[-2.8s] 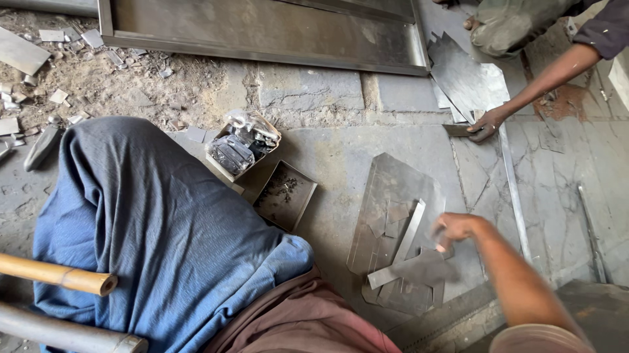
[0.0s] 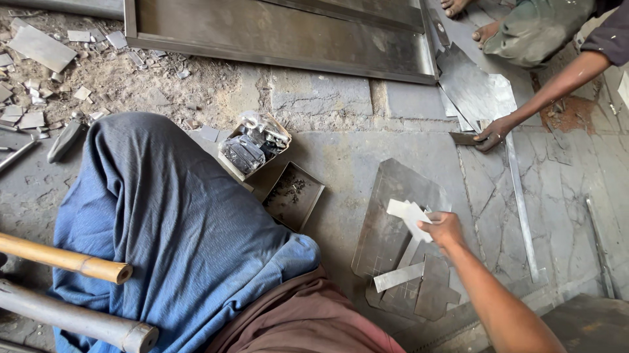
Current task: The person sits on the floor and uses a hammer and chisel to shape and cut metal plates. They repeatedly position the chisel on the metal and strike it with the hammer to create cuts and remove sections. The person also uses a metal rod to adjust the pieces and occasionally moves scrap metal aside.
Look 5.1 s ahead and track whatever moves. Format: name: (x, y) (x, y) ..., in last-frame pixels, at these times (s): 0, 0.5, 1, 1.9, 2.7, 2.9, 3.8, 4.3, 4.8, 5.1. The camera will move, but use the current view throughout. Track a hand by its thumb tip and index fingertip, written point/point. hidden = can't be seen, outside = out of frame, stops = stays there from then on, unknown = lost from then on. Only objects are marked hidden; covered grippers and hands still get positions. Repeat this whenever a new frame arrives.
small rectangular metal plates: (411, 218) (442, 210) (330, 164) outside outside outside outside outside outside outside
wooden-handled hammer: (59, 257) (59, 257) (59, 257) (59, 257) outside outside stops
grey-handled ball-peen hammer: (67, 316) (67, 316) (67, 316) (67, 316) (67, 316) (64, 321) (79, 304) (91, 295) (77, 307) (67, 295)
right hand: (417, 225)/(421, 219) (446, 210)/(457, 207) (343, 163)/(341, 161) outside outside outside outside outside outside outside

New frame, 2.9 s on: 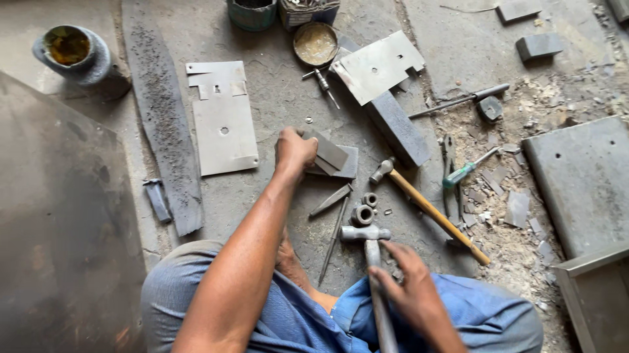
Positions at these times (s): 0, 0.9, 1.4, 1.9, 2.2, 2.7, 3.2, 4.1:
small rectangular metal plates: (326, 154) (340, 162) (322, 140) (321, 147) (312, 146) (305, 142) (312, 144) (277, 91)
small steel anvil block: (334, 165) (345, 163) (321, 141) (320, 150) stops
left hand: (310, 141)/(305, 138) (320, 178)/(310, 163) (333, 168)/(305, 164) (313, 142)/(297, 139) (297, 129)/(292, 127) (300, 144)/(293, 140) (307, 144)/(295, 146) (185, 50)/(183, 47)
right hand: (375, 267)/(386, 239) (366, 256)/(377, 231) (369, 254)/(379, 229) (360, 239)/(374, 211) (318, 192)/(343, 141) (332, 182)/(332, 118) (334, 178)/(332, 114) (314, 93)/(331, 39)

